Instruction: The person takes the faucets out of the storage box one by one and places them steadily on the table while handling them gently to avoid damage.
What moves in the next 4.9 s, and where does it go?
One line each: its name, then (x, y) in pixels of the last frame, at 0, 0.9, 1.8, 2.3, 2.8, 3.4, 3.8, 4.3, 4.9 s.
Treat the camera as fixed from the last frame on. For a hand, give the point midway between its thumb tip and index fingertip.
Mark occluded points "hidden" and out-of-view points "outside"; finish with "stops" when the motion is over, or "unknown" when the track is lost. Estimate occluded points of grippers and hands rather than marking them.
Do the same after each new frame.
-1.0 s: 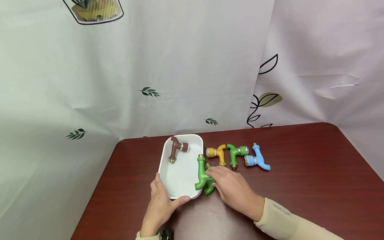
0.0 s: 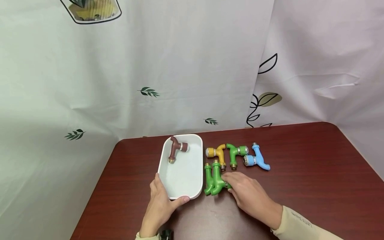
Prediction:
green plastic faucet: (219, 183) (232, 188) (235, 193) (234, 192) (234, 191) (234, 191) (229, 196) stops
right hand: (224, 186) (236, 192) (240, 196) (240, 195) (239, 194) (237, 193) (233, 188) (229, 181) (219, 167)

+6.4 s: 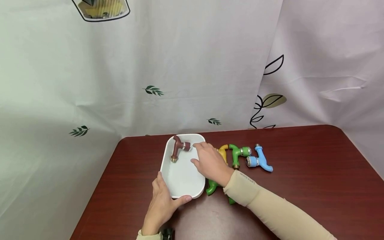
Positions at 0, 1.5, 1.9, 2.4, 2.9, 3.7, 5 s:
right hand: (190, 154) (183, 153) (181, 152) (181, 152) (181, 149) (185, 156) (185, 155)

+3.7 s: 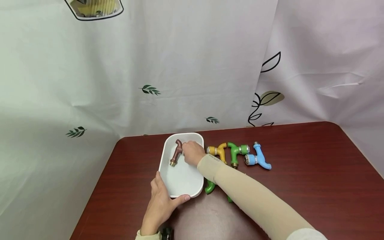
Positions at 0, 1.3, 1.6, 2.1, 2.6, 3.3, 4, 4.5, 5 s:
brown plastic faucet: (179, 150) (178, 149) (179, 151) (185, 153) (195, 154) (211, 155) (224, 164) (234, 173) (243, 176)
right hand: (183, 155) (183, 155) (183, 157) (189, 157) (199, 157) (215, 158) (230, 167) (241, 174) (250, 177)

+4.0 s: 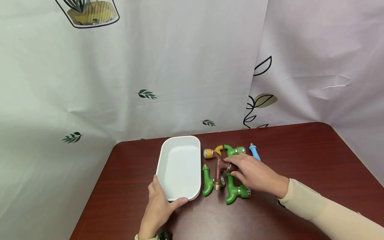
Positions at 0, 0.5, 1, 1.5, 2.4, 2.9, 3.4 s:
brown plastic faucet: (220, 165) (230, 173) (239, 177) (249, 179) (255, 184) stops
right hand: (226, 168) (237, 175) (246, 178) (257, 180) (263, 184) stops

